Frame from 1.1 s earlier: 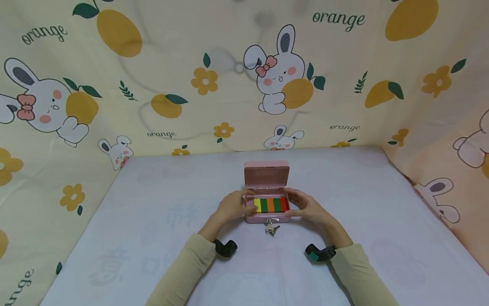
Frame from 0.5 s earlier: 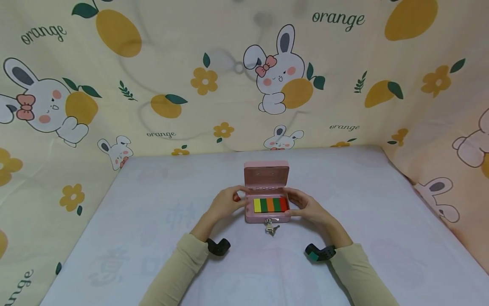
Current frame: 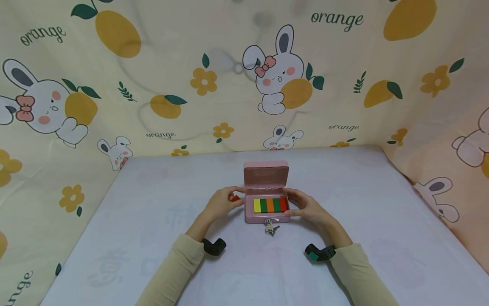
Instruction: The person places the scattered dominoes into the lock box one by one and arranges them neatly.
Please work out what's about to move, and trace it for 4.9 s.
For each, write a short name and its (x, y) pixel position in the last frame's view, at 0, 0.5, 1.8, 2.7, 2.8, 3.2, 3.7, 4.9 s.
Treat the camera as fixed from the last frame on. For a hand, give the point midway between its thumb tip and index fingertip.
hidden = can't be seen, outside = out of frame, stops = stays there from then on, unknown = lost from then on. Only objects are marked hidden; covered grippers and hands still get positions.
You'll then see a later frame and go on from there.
left hand: (250, 196) (245, 197) (238, 201) stops

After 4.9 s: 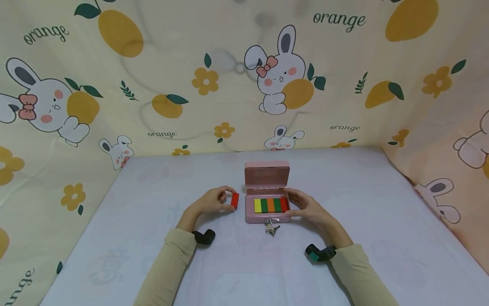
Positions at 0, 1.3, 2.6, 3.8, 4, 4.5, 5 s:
red domino: (235, 201) (240, 199) (248, 202) (250, 203) stops
left hand: (240, 201) (245, 201) (253, 202) (257, 204) stops

